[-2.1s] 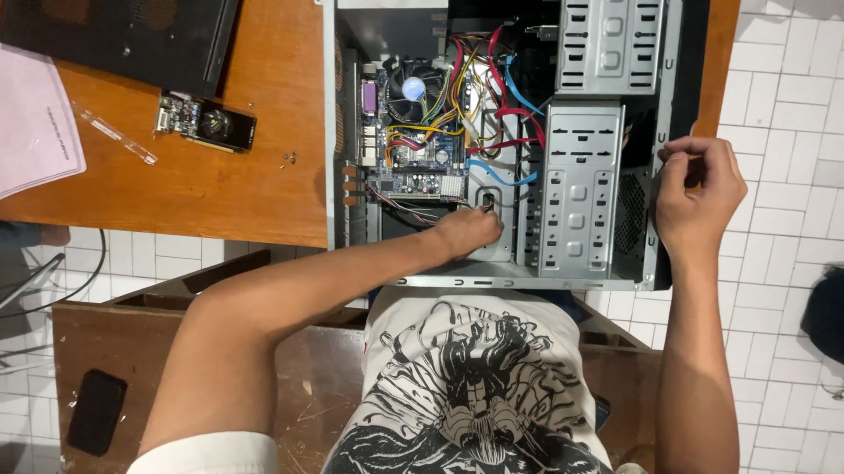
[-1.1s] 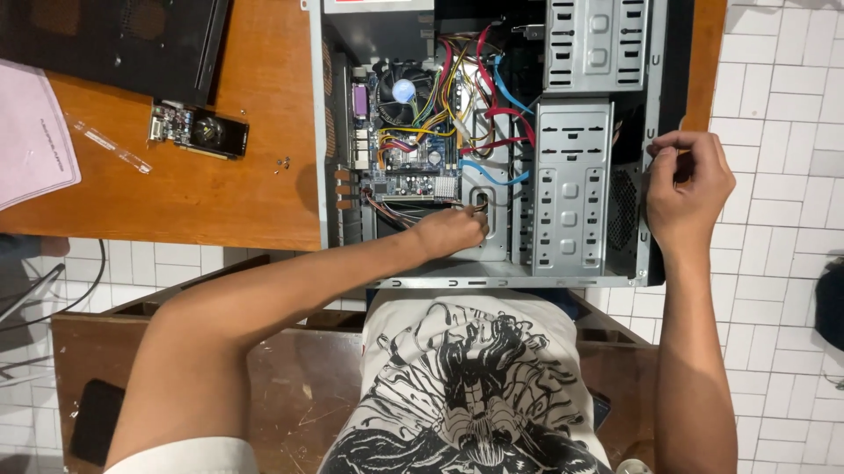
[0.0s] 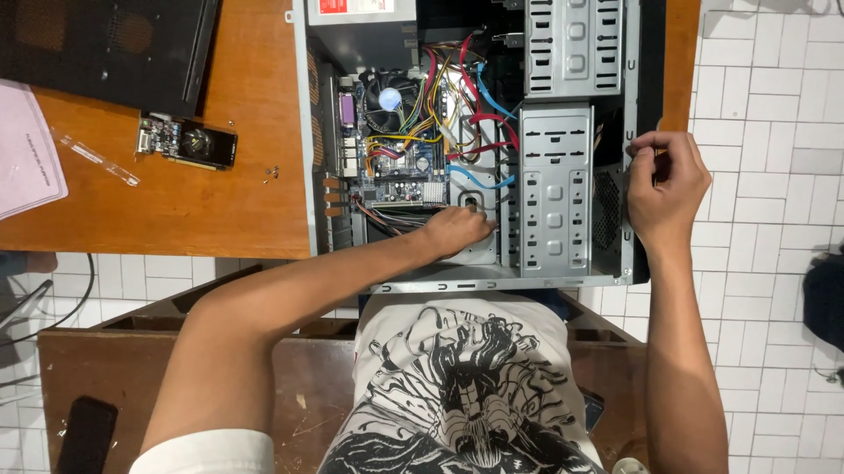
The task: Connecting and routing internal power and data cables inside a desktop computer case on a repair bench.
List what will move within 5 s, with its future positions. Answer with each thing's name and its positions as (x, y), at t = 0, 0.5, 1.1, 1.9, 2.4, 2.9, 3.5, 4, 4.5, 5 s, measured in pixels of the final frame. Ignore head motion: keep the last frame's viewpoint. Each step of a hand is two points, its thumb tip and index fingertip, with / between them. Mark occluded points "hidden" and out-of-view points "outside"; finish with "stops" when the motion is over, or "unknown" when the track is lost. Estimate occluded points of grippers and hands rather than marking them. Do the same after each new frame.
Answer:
bundle of thin multicolored wires: (402, 217) (388, 217) (396, 230) (400, 224) (396, 225) (399, 224) (397, 225) stops
left hand: (467, 219)/(486, 222) (483, 234)/(467, 242) (328, 55)/(302, 33) (326, 59)/(312, 49) (325, 58)/(311, 48) (319, 60)/(308, 42) (318, 66)/(309, 42) (318, 67)/(310, 42) (320, 68)/(305, 38) (317, 70)/(299, 26)
right hand: (652, 150)/(635, 148) (654, 150)/(637, 148) (366, 200)/(370, 202) (353, 185)/(357, 193) (366, 199)/(358, 194) (384, 198)/(385, 187) (363, 198)/(349, 193) (396, 190)/(400, 184) (410, 218)/(405, 207) (425, 225)/(431, 217)

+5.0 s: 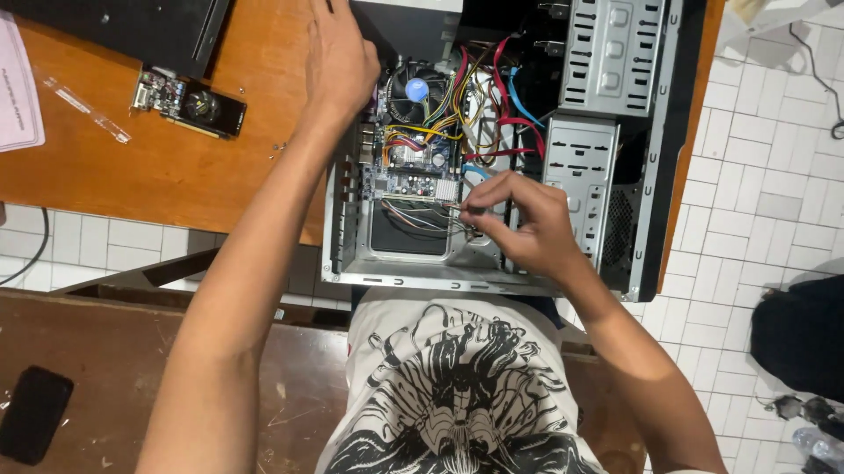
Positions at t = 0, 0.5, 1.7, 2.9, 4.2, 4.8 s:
bundle of thin multicolored wires: (430, 216) (432, 219) (414, 226) (413, 227) (414, 237) (469, 228)
left hand: (354, 45)/outside (356, 45)/(347, 2) (361, 41)/(348, 11) (364, 45)/(360, 50) (361, 48)/(355, 36) (439, 207)/(470, 181)
right hand: (463, 217)/(473, 209) (471, 234)/(484, 222) (380, 200)/(373, 199) (384, 198)/(375, 188) (383, 200)/(379, 196) (629, 124)/(662, 100)

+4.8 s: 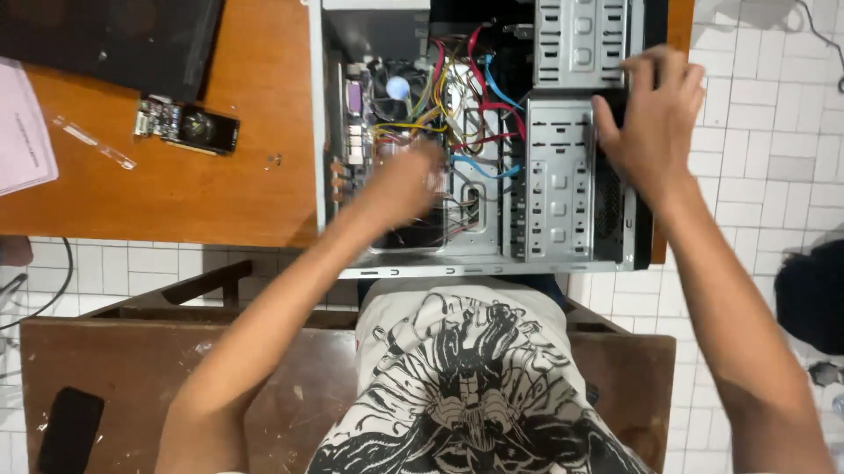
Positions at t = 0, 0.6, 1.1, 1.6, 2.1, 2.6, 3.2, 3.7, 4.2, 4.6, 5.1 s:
bundle of thin multicolored wires: (452, 216) (417, 206) (407, 211) (406, 205) (409, 203) (415, 202) (415, 202) (435, 206) (452, 206) (452, 210) (416, 207)
left hand: (421, 199)/(449, 170) (461, 230)/(461, 234) (449, 223)/(475, 221) (458, 221)/(464, 223) (449, 220)/(480, 220) (455, 229)/(467, 232) (445, 224)/(456, 221) (434, 185)/(434, 192) (417, 209)/(422, 222) (428, 221)/(430, 224) (431, 215)/(440, 216)

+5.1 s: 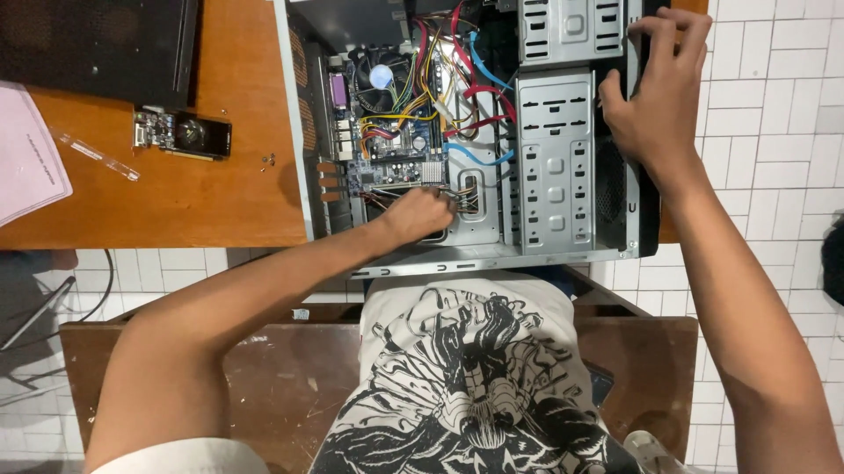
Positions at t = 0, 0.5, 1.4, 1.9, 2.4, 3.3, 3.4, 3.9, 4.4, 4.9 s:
bundle of thin multicolored wires: (409, 200) (408, 201) (409, 199) (436, 201) (442, 202) (392, 201) (392, 200) (399, 200) stops
left hand: (425, 207)/(435, 208) (451, 214)/(447, 215) (459, 213)/(469, 220) (402, 202)/(406, 206) (406, 197)/(416, 212) (427, 199)/(435, 210) (433, 200)/(452, 196) (426, 220)/(440, 218) (438, 215)/(450, 212) (442, 220)/(440, 216)

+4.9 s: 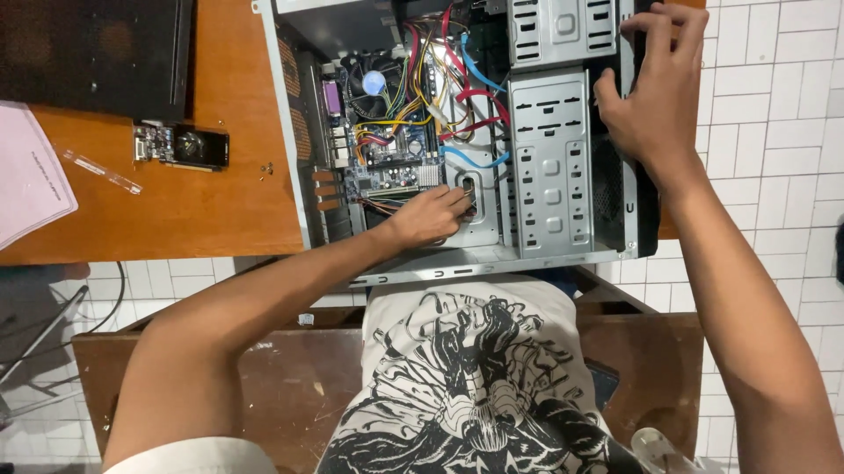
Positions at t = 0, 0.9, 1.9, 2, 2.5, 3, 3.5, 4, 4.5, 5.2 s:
left hand: (440, 222)/(438, 218) (461, 230)/(465, 224) (311, 39)/outside (300, 39)/outside (292, 49)/outside (290, 48)/(268, 12) (294, 50)/outside (298, 47)/(287, 35) (301, 48)/(297, 55) (303, 45)/(299, 48)
right hand: (613, 70)/(629, 30) (611, 72)/(624, 32) (612, 71)/(624, 37) (575, 82)/(582, 49) (435, 189)/(444, 203) (440, 192)/(446, 198) (438, 183)/(451, 198) (445, 196)/(442, 201) (440, 205)/(447, 203) (448, 211)/(445, 210)

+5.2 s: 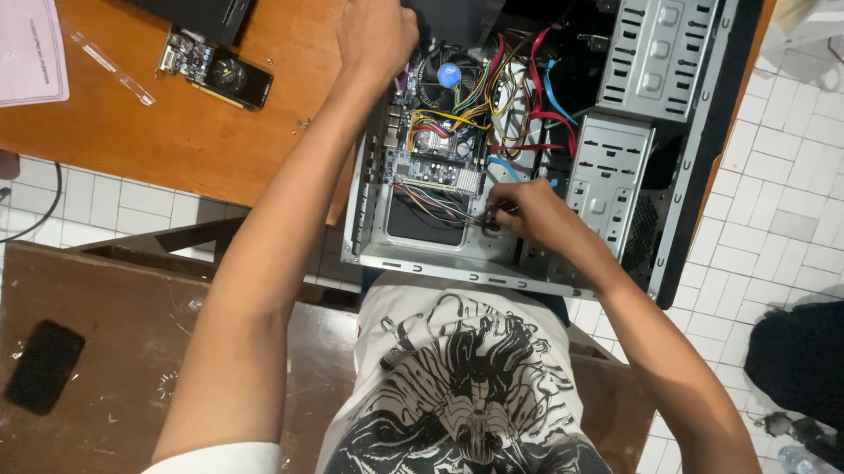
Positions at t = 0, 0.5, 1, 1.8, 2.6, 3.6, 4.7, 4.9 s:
left hand: (397, 12)/(390, 13) (397, 9)/(390, 14) (395, 13)/(388, 16) (396, 10)/(391, 19) (395, 13)/(388, 22) (398, 12)/(398, 19) (395, 15)/(390, 8) (399, 12)/outside
right hand: (494, 218)/(491, 215) (483, 201)/(478, 199) (496, 210)/(484, 207) (505, 221)/(494, 217) (480, 200)/(467, 197) (472, 196)/(463, 195) (461, 188)/(448, 190) (475, 191)/(459, 198)

